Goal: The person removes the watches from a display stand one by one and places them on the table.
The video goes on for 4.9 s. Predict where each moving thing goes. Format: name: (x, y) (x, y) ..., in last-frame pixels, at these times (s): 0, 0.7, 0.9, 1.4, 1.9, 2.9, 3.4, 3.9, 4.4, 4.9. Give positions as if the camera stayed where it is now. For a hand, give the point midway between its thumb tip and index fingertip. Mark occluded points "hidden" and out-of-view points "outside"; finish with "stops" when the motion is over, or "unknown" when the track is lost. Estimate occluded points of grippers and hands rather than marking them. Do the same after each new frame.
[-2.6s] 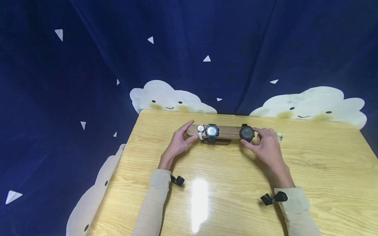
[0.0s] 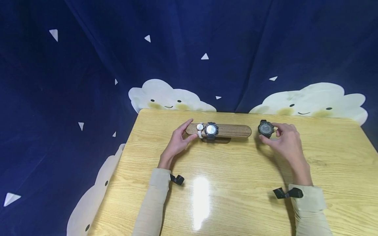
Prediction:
dark green digital watch: (266, 128) (271, 128) (272, 128) (276, 128) (281, 128) (292, 130) (296, 131) (297, 133) (298, 135) (295, 136)
right hand: (267, 131) (272, 130) (274, 130) (278, 129) (282, 130) (293, 131) (297, 132) (299, 134) (299, 136) (297, 138)

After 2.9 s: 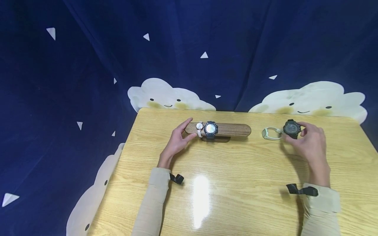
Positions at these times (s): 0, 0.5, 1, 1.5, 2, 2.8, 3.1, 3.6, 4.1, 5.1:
dark green digital watch: (292, 128) (296, 130) (296, 132) (297, 134) (294, 135) (293, 135) (294, 135) (293, 135) (299, 137) (299, 137)
right hand: (293, 130) (297, 131) (298, 133) (299, 135) (296, 137) (296, 137) (296, 137) (293, 134) (274, 132) (250, 132)

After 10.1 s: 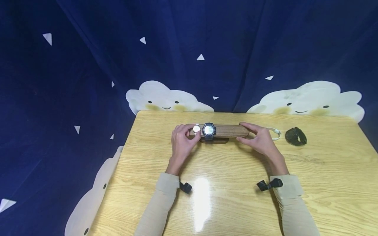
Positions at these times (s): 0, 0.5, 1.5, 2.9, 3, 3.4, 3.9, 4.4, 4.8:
small watch with white strap: (196, 129) (195, 129) (190, 129) (178, 128) (176, 128) (173, 128) (167, 129) (169, 132) (170, 133)
left hand: (199, 129) (198, 130) (192, 130) (180, 128) (179, 128) (175, 128) (169, 129) (172, 132) (172, 134)

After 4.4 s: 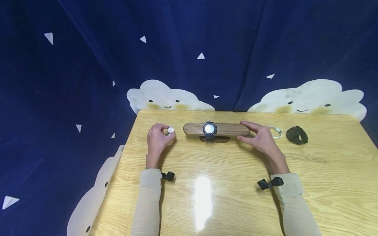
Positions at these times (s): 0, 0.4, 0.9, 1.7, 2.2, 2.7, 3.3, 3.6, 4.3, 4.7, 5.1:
left hand: (173, 131) (173, 133) (171, 135) (172, 129) (172, 122) (182, 120) (193, 123) (198, 124) (206, 128) (210, 130) (211, 130)

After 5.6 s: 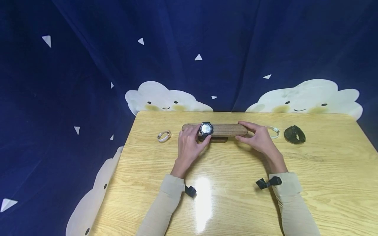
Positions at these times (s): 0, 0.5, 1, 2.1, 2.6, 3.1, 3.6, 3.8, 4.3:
navy and black digital watch: (206, 129) (204, 130) (205, 130) (199, 130) (192, 130) (190, 130) (187, 130) (186, 130) (182, 129)
left hand: (207, 130) (206, 130) (206, 130) (201, 130) (195, 131) (192, 131) (189, 131) (187, 131) (184, 131)

